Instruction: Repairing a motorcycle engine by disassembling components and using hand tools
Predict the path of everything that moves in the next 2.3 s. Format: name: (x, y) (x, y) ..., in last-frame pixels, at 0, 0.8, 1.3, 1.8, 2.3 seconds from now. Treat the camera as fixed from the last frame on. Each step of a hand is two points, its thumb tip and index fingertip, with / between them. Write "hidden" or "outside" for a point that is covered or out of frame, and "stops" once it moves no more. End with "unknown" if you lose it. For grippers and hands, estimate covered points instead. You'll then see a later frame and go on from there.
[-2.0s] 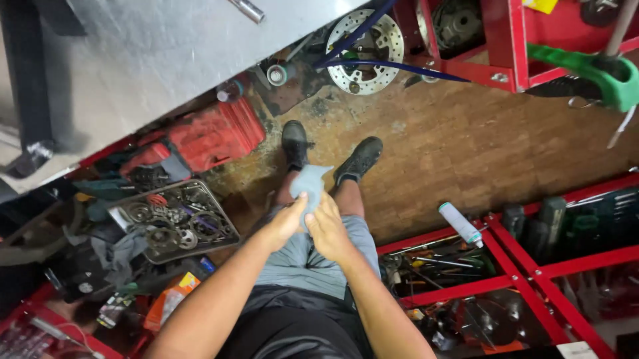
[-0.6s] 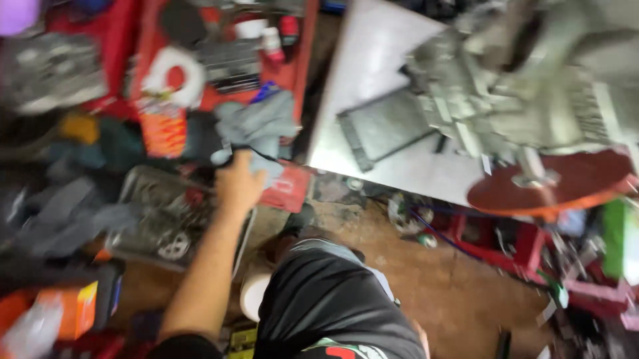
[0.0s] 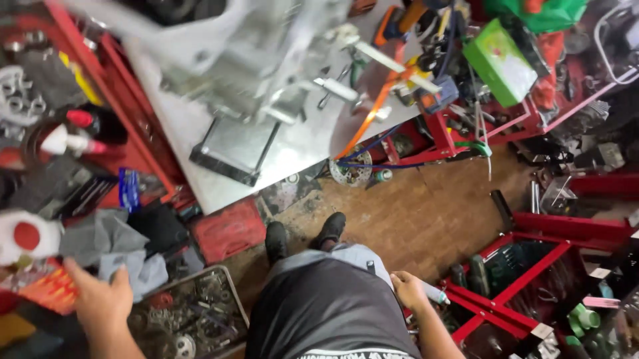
grey-blue cloth rag: (135, 271) (342, 153) (391, 103) (374, 128) (374, 128)
steel cam sprocket: hidden (368, 95) (396, 97) (379, 183) (343, 218)
left hand: (117, 270)/(68, 261) (334, 156)/(313, 150) (395, 138)/(368, 110) (384, 168)/(387, 166) (334, 213)/(331, 212)
right hand: (390, 273)/(390, 273) (372, 110)/(372, 107) (403, 119)/(403, 114) (516, 125)/(514, 115) (460, 63)/(454, 59)

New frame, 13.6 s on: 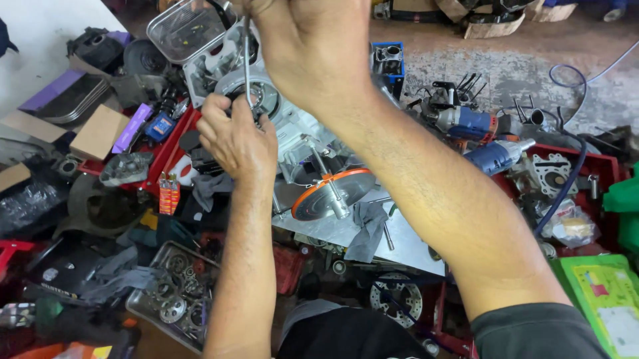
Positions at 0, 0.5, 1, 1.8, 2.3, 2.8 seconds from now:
long bent-tip screwdriver: hidden hidden hidden (233, 35) (236, 64) (218, 34)
left hand: (262, 124)/(249, 105) (266, 126)/(258, 112) (245, 90)/(240, 77) (232, 124)/(226, 109) (228, 115)/(229, 106) (250, 120)/(235, 101)

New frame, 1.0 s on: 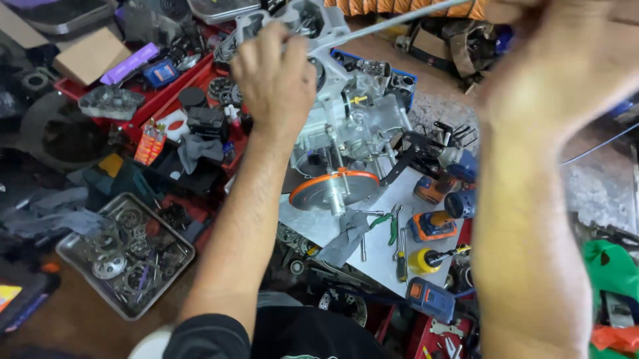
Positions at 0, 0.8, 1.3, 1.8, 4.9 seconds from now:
long bent-tip screwdriver: hidden (348, 5) (313, 35) (304, 2) (471, 329)
left hand: (294, 61)/(298, 46) (271, 89)/(274, 72) (272, 78)/(277, 70) (286, 91)/(281, 67) (281, 100)/(271, 91)

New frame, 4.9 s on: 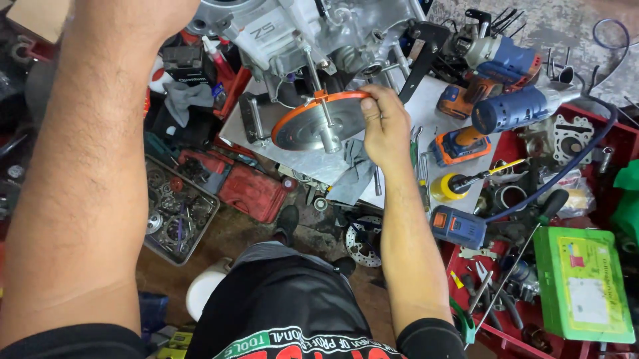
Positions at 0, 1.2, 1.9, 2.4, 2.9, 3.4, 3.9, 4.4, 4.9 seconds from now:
grey-blue cloth rag: (352, 177) (352, 177) (352, 177) (352, 177) (359, 187) (364, 182) stops
steel cam sprocket: hidden (175, 43) (247, 195) (313, 227) (339, 250) (300, 228) (271, 270) (264, 265) (253, 237)
left hand: (230, 11)/outside (190, 44)/(180, 45) (230, 166)/(259, 142) (306, 207)/(316, 187) (353, 186)/(352, 182) (288, 215)/(299, 217) (267, 262)/(273, 267) (259, 261)/(268, 263) (250, 230)/(258, 236)
right hand: (368, 98)/(360, 90) (401, 131)/(409, 109) (293, 218)/(293, 198) (322, 234)/(323, 223) (345, 254)/(345, 258) (306, 240)/(311, 238) (299, 187)/(299, 188) (298, 177)/(302, 181) (264, 225)/(263, 224)

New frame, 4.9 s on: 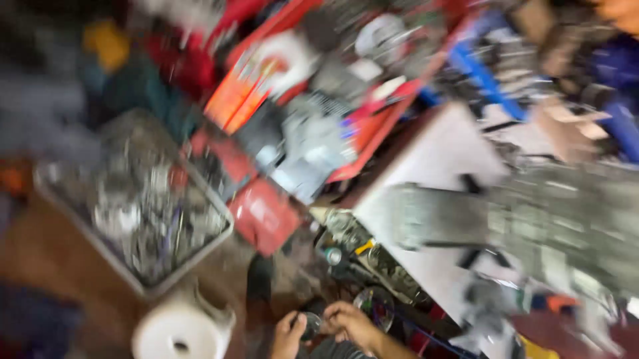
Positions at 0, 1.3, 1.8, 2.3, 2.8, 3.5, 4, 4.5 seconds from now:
steel cam sprocket: (309, 325) outside outside outside outside outside outside outside
left hand: (305, 313)/(306, 319) outside outside outside outside outside outside outside
right hand: (332, 318)/(327, 313) outside outside outside outside outside outside outside

